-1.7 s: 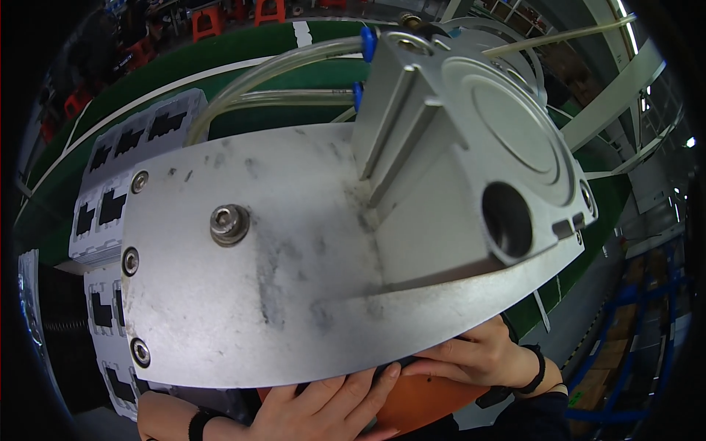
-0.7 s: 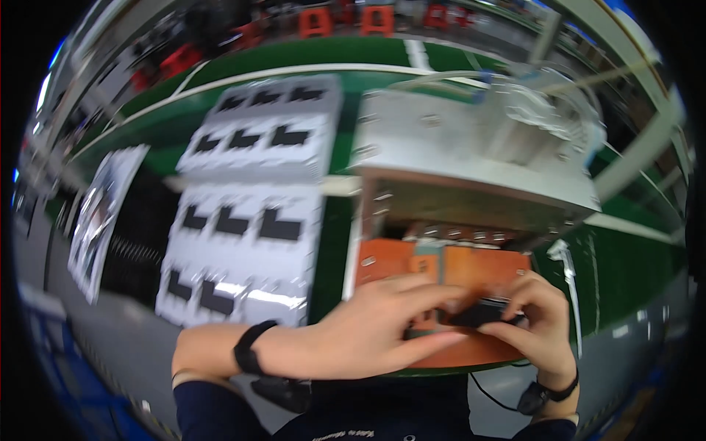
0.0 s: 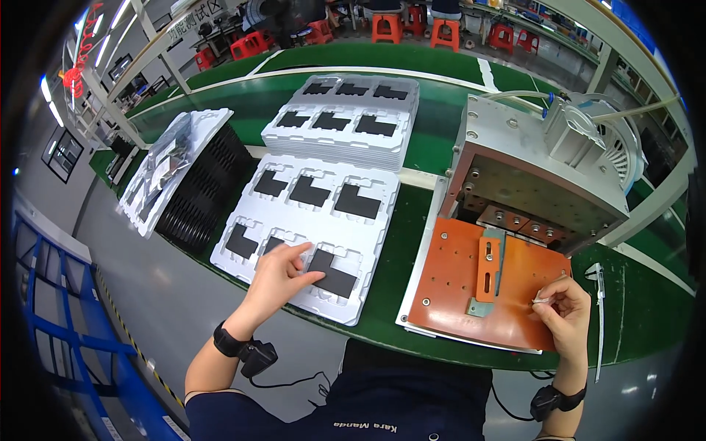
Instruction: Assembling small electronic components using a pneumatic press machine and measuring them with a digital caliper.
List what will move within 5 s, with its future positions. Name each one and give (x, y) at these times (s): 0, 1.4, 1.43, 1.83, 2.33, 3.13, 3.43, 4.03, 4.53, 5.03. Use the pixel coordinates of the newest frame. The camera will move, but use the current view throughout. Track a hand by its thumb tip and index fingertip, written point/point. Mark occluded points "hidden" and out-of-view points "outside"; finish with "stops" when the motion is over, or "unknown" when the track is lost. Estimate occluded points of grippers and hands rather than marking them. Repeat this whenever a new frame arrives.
white plastic tray of batteries: (309, 229) (300, 179) (306, 171) (341, 106) (353, 105) (347, 105) stops
black L-shaped battery: (333, 277) (339, 243) (343, 232) (384, 134) (380, 123) stops
left hand: (316, 275)/(310, 247) (196, 172)/(207, 162) (200, 164)/(211, 155) (262, 112)/(268, 111) (375, 152)/(383, 132) (354, 150)/(357, 134) (348, 147)/(352, 132) (345, 149)/(352, 135) (319, 153)/(318, 141) (291, 180)/(283, 180)

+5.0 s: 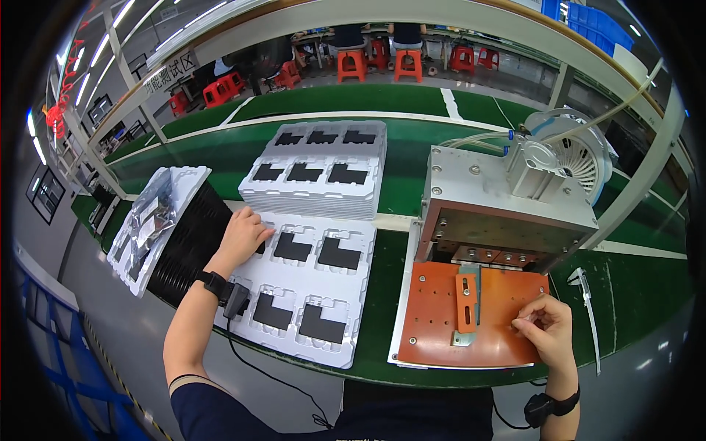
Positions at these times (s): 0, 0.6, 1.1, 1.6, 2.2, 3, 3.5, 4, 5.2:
black L-shaped battery: (256, 243) (349, 277) (483, 313) (502, 316) (499, 315) (492, 318) (494, 314) (493, 317) (495, 298)
black L-shaped battery: (339, 255) (339, 255) (341, 256) (343, 256) (339, 265) (332, 279) stops
small white wipe: hidden hidden hidden (516, 303) (502, 289) (496, 299) (505, 287) (499, 288) (507, 294)
left hand: (272, 233)/(264, 233) (439, 306)/(418, 299) (413, 249)/(404, 250) (360, 245)/(349, 247) (385, 295)/(388, 281) (459, 394)/(474, 341) (457, 392)/(474, 339) (456, 391)/(472, 341) (456, 377)/(473, 327)
right hand: (514, 323)/(522, 320) (444, 345)/(437, 305) (497, 330)/(493, 300) (494, 340)/(505, 310) (492, 311)/(487, 295) (500, 320)/(502, 311) (503, 314)/(499, 298) (497, 319)/(485, 300) (499, 326)/(505, 307)

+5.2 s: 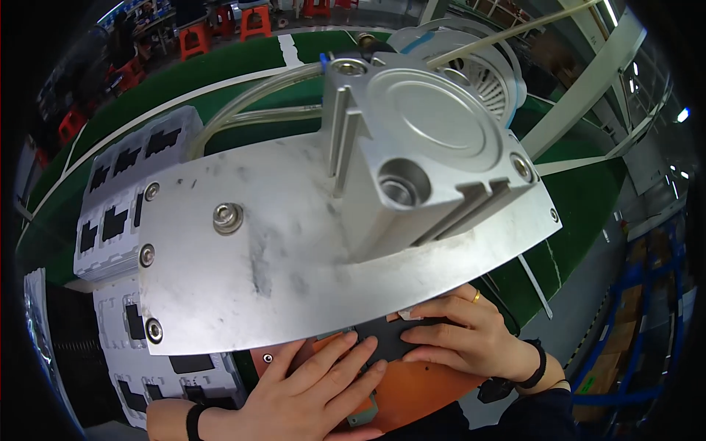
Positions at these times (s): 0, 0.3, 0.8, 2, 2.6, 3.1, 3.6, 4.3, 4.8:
black L-shaped battery: (388, 338) (392, 345) (390, 344) (127, 319) (120, 316) (112, 329) stops
black L-shaped battery: (191, 362) (191, 362) (191, 362) (191, 362) (191, 362) (192, 359) (201, 400) (411, 373) (395, 373)
small white wipe: (406, 314) hidden hidden (454, 344) (454, 345) hidden hidden (411, 342) (401, 323)
left hand: (377, 435)/(372, 373) (376, 434)/(384, 370) (374, 435)/(384, 370) (120, 315)/(103, 287) (143, 334)/(121, 312) (205, 370)/(201, 340) (216, 403)/(206, 365) (384, 413)/(398, 377) (390, 435)/(399, 388)
right hand: (408, 359)/(409, 337) (411, 363)/(412, 339) (408, 363)/(411, 339) (444, 374)/(453, 341) (441, 356)/(451, 343) (437, 359)/(447, 350) (426, 378)/(433, 370) (422, 377)/(416, 354) (401, 358)/(381, 343)

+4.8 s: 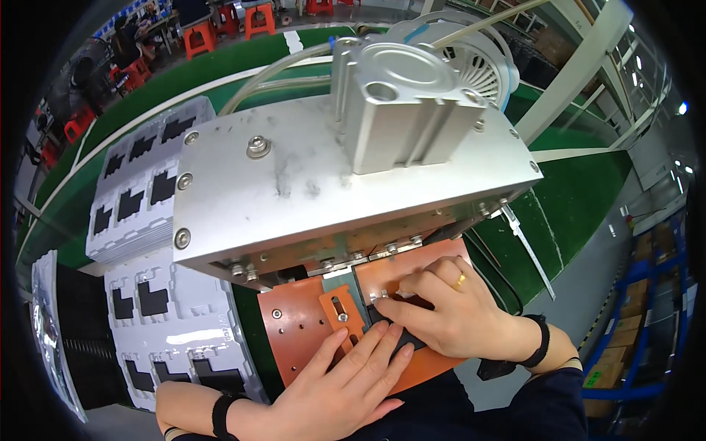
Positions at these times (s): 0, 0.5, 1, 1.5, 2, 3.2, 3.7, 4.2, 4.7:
black L-shaped battery: (397, 329) (399, 325) (397, 325) (396, 326) (403, 327) (398, 325) (392, 301) (419, 319) (189, 282)
small white wipe: (403, 284) (392, 264) (380, 275) (396, 270) (417, 286) hidden (406, 274) (420, 290) (435, 306)
left hand: (394, 403)/(403, 351) (393, 401)/(403, 350) (390, 398)/(401, 350) (390, 397)/(399, 350) (387, 403)/(397, 353) (391, 394)/(389, 323) (395, 392)/(386, 327) (379, 366)/(382, 309) (175, 282)/(180, 275)
right hand: (404, 320)/(384, 302) (399, 310)/(383, 295) (404, 313)/(393, 300) (408, 303)/(391, 287) (419, 353)/(409, 308) (411, 325)/(408, 297) (411, 319)/(409, 294) (421, 337)/(437, 316) (428, 338)/(437, 293)

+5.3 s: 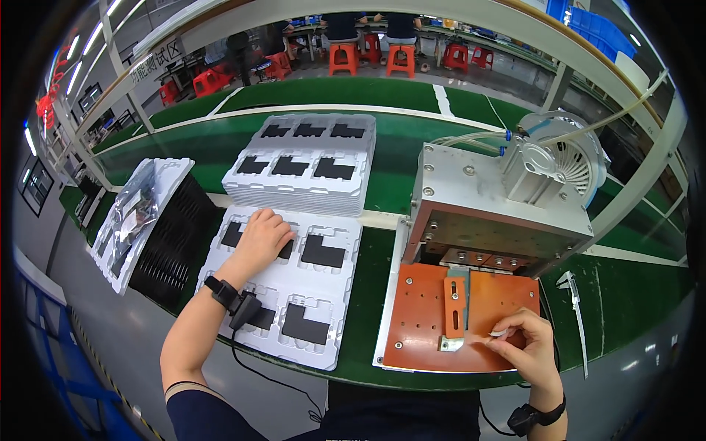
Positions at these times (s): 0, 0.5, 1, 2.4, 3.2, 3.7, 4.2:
black L-shaped battery: (281, 246) (370, 281) (512, 323) (476, 336) stops
black L-shaped battery: (260, 316) (260, 316) (263, 315) (325, 277) stops
small white wipe: (499, 332) (423, 315) hidden (486, 298) (494, 298) (489, 296) (495, 308)
left hand: (291, 237)/(285, 234) (406, 286)/(378, 285) (280, 289)/(271, 289) (442, 404)/(461, 354) (440, 402)/(456, 356) stops
right hand: (488, 344)/(496, 331) (434, 352)/(434, 315) (523, 334)/(526, 312) (480, 328)/(477, 311) (487, 321)/(488, 309) (484, 326)/(478, 311) (484, 348)/(491, 316)

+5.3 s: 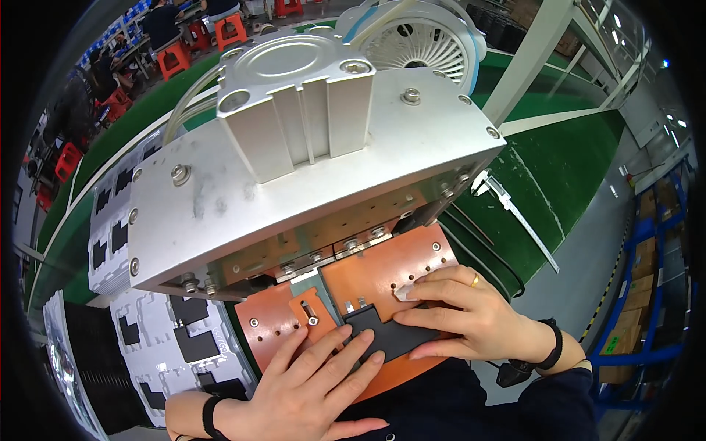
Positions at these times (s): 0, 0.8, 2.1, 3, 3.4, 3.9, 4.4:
black L-shaped battery: (386, 334) (363, 293) (363, 305) (362, 367) (144, 316) (150, 327) (160, 318)
small white wipe: (404, 292) (385, 271) hidden (392, 317) (424, 273) stops
left hand: (380, 425)/(371, 361) (372, 399)/(359, 331) (363, 393)/(361, 324) (349, 374)/(342, 349) (134, 319)/(129, 306) (209, 355)/(196, 343) (174, 327)/(159, 309)
right hand: (413, 351)/(401, 316) (396, 318)/(386, 291) (396, 322)/(391, 295) (399, 362)/(400, 324) (422, 289)/(426, 275) (422, 288)/(430, 280) (423, 289)/(430, 281)

